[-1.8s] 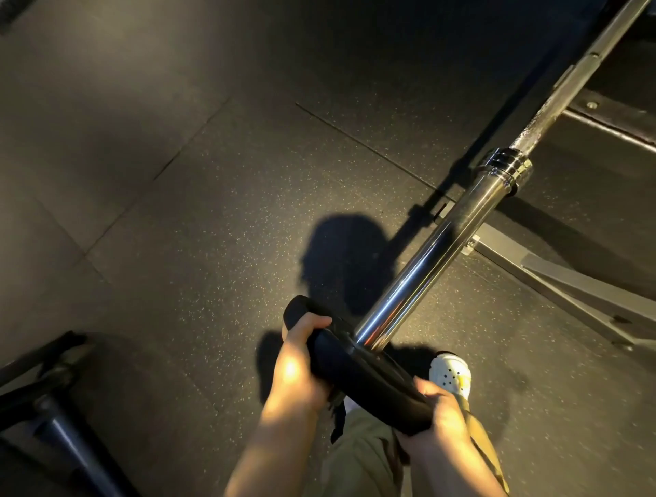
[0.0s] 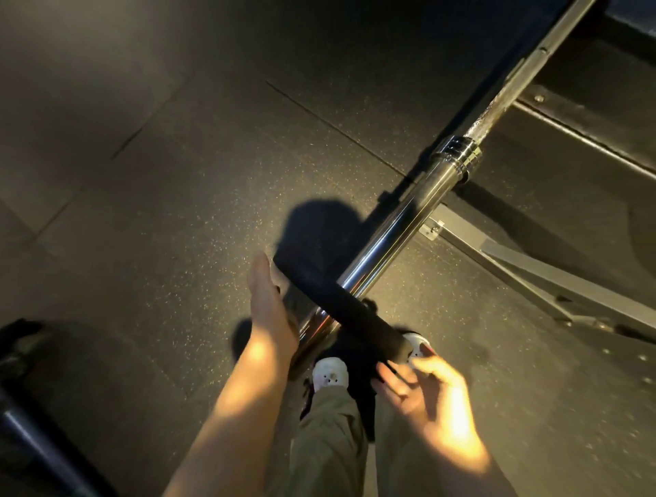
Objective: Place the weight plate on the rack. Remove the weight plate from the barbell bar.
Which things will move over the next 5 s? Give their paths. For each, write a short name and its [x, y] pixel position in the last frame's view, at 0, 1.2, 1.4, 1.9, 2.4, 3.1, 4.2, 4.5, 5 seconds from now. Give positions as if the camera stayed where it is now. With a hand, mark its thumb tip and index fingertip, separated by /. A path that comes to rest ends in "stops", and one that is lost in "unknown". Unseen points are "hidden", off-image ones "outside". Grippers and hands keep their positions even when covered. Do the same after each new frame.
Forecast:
large black weight plate: [340, 310] [430, 192] [427, 195] [458, 170] stops
left hand: [265, 254]/[278, 254] [441, 97]/[390, 115] [444, 104]/[394, 112] [535, 153]/[517, 141] unknown
right hand: [392, 351]/[399, 336] [491, 196]/[480, 222] [487, 201]/[477, 223] [616, 270]/[609, 271] outside unknown

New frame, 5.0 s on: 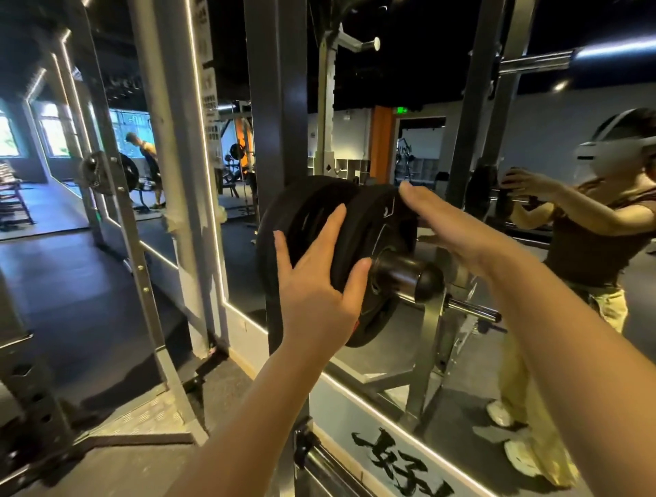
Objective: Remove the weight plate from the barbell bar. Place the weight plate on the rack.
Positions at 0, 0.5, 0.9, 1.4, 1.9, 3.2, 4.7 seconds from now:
small black weight plate: [375, 266] [382, 269] [405, 270] [487, 301] outside hidden hidden
left hand: [364, 256]/[337, 207] [360, 289]/[329, 233] [401, 307]/[355, 273] [446, 348]/[416, 313] outside unknown
right hand: [400, 183]/[388, 191] [386, 169]/[372, 191] [398, 170]/[388, 200] [485, 186]/[461, 220] [434, 428]/[434, 448] unknown

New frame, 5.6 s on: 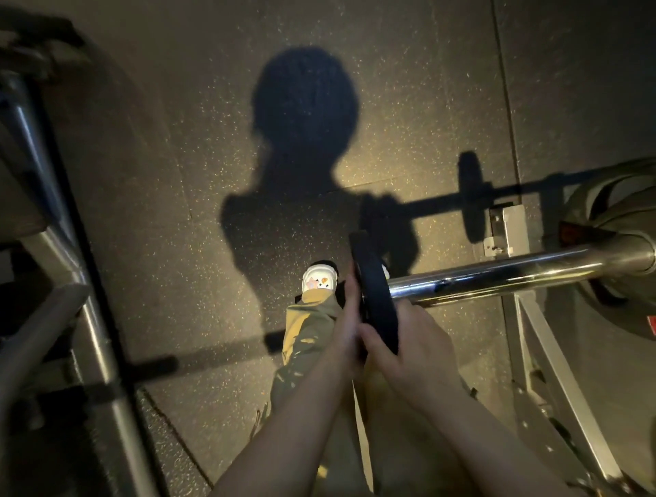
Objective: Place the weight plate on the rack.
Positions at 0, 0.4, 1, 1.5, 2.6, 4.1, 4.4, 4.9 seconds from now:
small black weight plate: [373, 294] [377, 286] [419, 289] [458, 294] [496, 288] [574, 257] [600, 280] [571, 274]
left hand: [362, 283]/[394, 303] [337, 231]/[351, 246] [427, 229]/[417, 215] [491, 268]/[469, 217] [461, 211]/[467, 197] [592, 210]/[575, 204] outside/[618, 192] [591, 197]/[577, 208]
right hand: [357, 323]/[373, 317] [365, 311]/[377, 307] [410, 318]/[421, 317] [446, 335]/[461, 336] [501, 335]/[529, 316] [571, 276]/[588, 272] [568, 292]/[613, 308] [553, 330]/[523, 327]

